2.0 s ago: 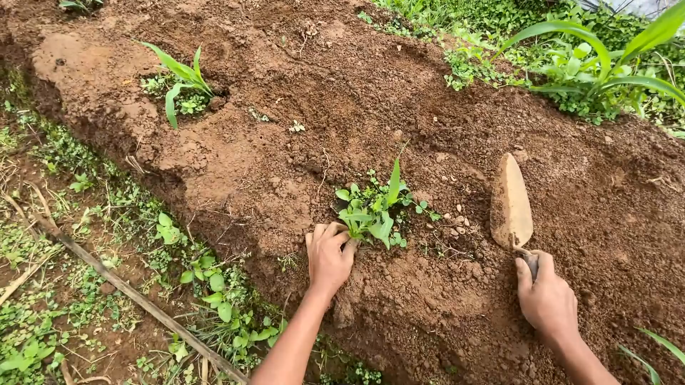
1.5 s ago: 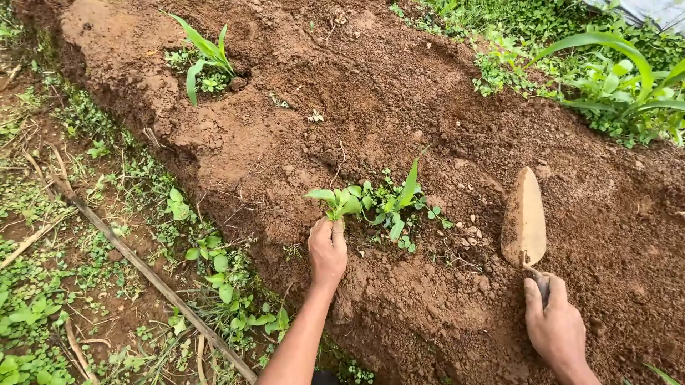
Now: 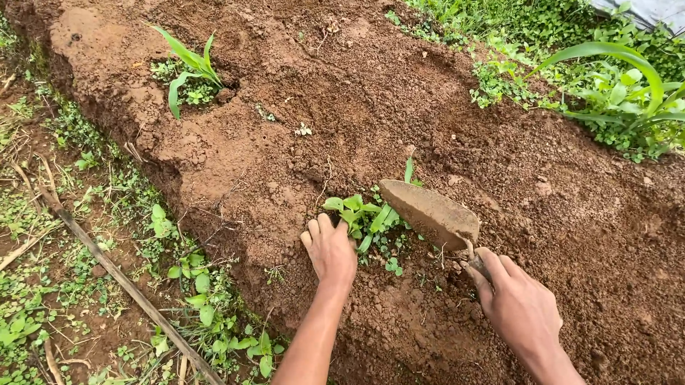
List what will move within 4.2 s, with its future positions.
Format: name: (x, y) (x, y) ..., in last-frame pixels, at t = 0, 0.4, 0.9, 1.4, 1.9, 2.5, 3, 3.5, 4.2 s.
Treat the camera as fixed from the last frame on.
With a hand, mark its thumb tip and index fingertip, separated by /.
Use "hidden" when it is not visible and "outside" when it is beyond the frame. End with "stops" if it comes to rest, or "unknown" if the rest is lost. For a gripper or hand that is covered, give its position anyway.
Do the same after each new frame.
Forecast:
soil-covered hand trowel: (444, 225) (448, 227) (446, 227) (449, 233) (446, 230) (455, 227) (483, 220) (427, 284) (474, 251)
broad-leaved weed bunch: (350, 212) (348, 215) (367, 259) (366, 263) (393, 255) (245, 251) (114, 294) stops
small-leaved weed sprigs: hidden hidden hidden hidden hidden (375, 214) (375, 214) (375, 214) (388, 207)
left hand: (339, 244)/(344, 243) (349, 242)/(344, 244) (339, 280)/(346, 257) (368, 276)/(362, 287) (361, 272)/(378, 250) (241, 269)/(241, 284) (265, 256)/(257, 233) (361, 230)/(380, 204) (368, 214)/(381, 205)
right hand: (473, 277)/(481, 251) (479, 284)/(484, 258) (474, 280)/(482, 258) (482, 282)/(486, 262) (475, 278)/(481, 262) (485, 277)/(490, 259) (506, 289)/(520, 263) (437, 379)/(458, 306) (487, 324)/(495, 281)

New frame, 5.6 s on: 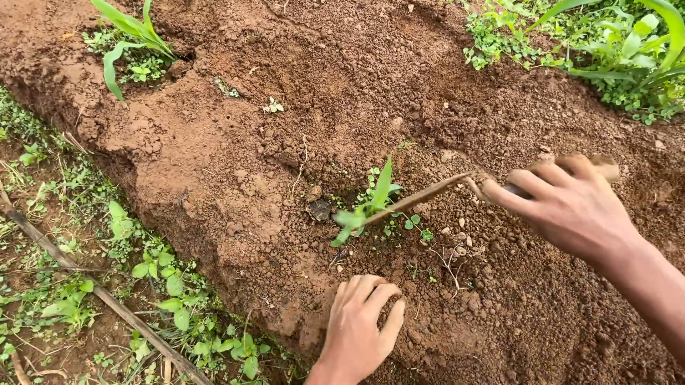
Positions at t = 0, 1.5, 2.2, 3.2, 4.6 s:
soil-covered hand trowel: (444, 186) (355, 174) (353, 173) (351, 182) (438, 127)
left hand: (401, 303)/(397, 297) (282, 336)/(289, 335) (396, 209)/(365, 196) (384, 212)/(383, 213) (149, 325)/(116, 306)
right hand: (534, 207)/(487, 183) (449, 175)/(402, 165) (445, 173)/(400, 165) (425, 182)/(410, 184) (499, 170)/(494, 146)

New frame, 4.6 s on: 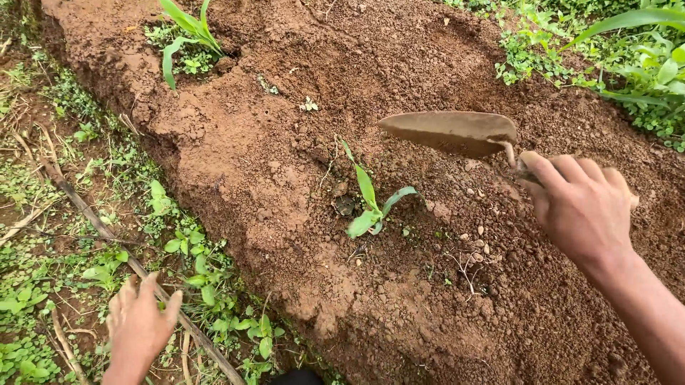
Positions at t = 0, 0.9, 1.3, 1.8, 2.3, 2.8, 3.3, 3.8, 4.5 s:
soil-covered hand trowel: (471, 135) (506, 170) (503, 171) (506, 170) (506, 168) (476, 295) (465, 299) (499, 258) (512, 256)
left hand: (182, 294)/(154, 273) (418, 246)/(417, 230) (457, 249)/(457, 240) (507, 270)/(506, 247) (418, 295)/(416, 262) (393, 278)/(393, 246) (351, 273)/(363, 259) (386, 291)/(374, 255) (323, 281)/(316, 256)
right hand: (527, 181)/(525, 157) (526, 222)/(538, 209) (523, 224)/(539, 209) (526, 222)/(541, 208) (527, 219)/(535, 215) (505, 376)/(517, 346) outside/(494, 348) (528, 351)/(523, 325) (523, 339)/(530, 310)

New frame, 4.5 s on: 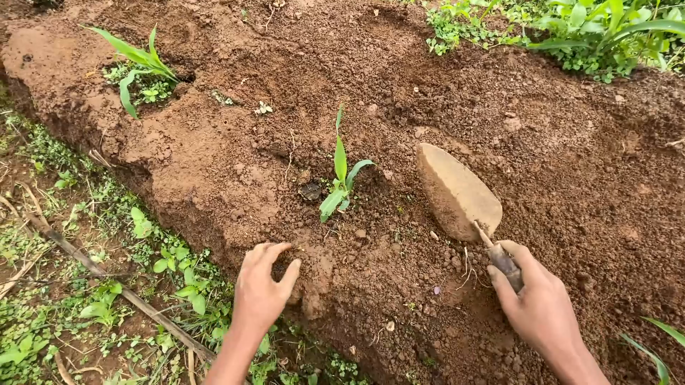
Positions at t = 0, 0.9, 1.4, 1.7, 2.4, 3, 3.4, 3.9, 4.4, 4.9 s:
soil-covered hand trowel: (468, 203) (454, 204) (457, 194) (528, 137) (550, 143) (523, 108) (471, 143) (561, 179) (488, 143) (524, 169)
left hand: (300, 265)/(291, 244) (263, 305)/(233, 316) (458, 198)/(447, 173) (456, 197)/(435, 166) (460, 194)/(436, 167) (433, 245)/(417, 192) (431, 238)/(416, 191) (420, 227)/(403, 195) (431, 255)/(432, 215) (453, 173)/(447, 142)
right hand: (491, 275)/(495, 249) (477, 266)/(479, 244) (476, 257)/(482, 260) (535, 205)/(541, 204) (528, 201)/(541, 195) (524, 157)/(529, 164) (479, 196)/(484, 190) (532, 236)/(541, 228) (469, 208)/(470, 204) (508, 224)/(508, 230)

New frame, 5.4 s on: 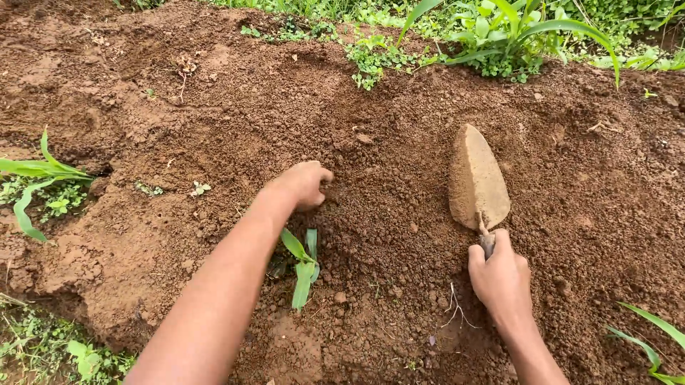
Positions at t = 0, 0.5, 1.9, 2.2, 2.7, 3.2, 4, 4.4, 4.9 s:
soil-covered hand trowel: (479, 192) (479, 190) (474, 192) (450, 166) (366, 161) (466, 141) (382, 177) (447, 192) (433, 189)
left hand: (315, 200)/(332, 187) (359, 228)/(376, 208) (356, 350)/(317, 295) (394, 383)/(366, 312) outside/(369, 312) (386, 375)/(372, 324) (371, 365)/(361, 318) (281, 246)/(308, 261) (308, 192)/(324, 176)
right hand: (481, 252)/(481, 259) (482, 252)/(481, 260) (481, 254)/(480, 263) (454, 217)/(463, 227) (387, 210)/(394, 217) (470, 193)/(469, 195) (393, 236)/(395, 233) (434, 250)/(446, 257) (427, 250)/(437, 258)

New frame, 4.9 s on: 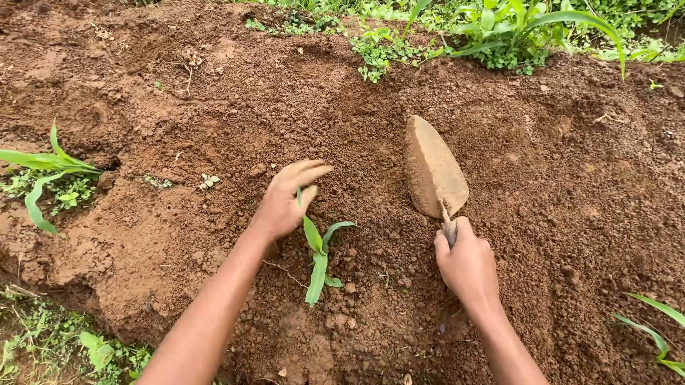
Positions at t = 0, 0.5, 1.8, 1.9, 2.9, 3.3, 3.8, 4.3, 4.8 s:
soil-covered hand trowel: (439, 180) (435, 179) (441, 226) (450, 223) (435, 216) (394, 243) (383, 242) (459, 145) (408, 142)
left hand: (316, 183)/(332, 168) (309, 237)/(320, 232) (349, 327)/(338, 297) (353, 324)/(344, 295) (408, 301)/(375, 266) (352, 319)/(331, 297) (331, 287)/(321, 284) (268, 266)/(265, 244) (286, 241)/(269, 216)
right hand: (434, 240)/(444, 248) (437, 241)/(443, 251) (435, 298)/(438, 297) (445, 291)/(446, 295) (438, 284)/(442, 285) (406, 316)/(408, 306) (397, 309)/(400, 308) (472, 206)/(477, 200) (414, 194)/(420, 192)

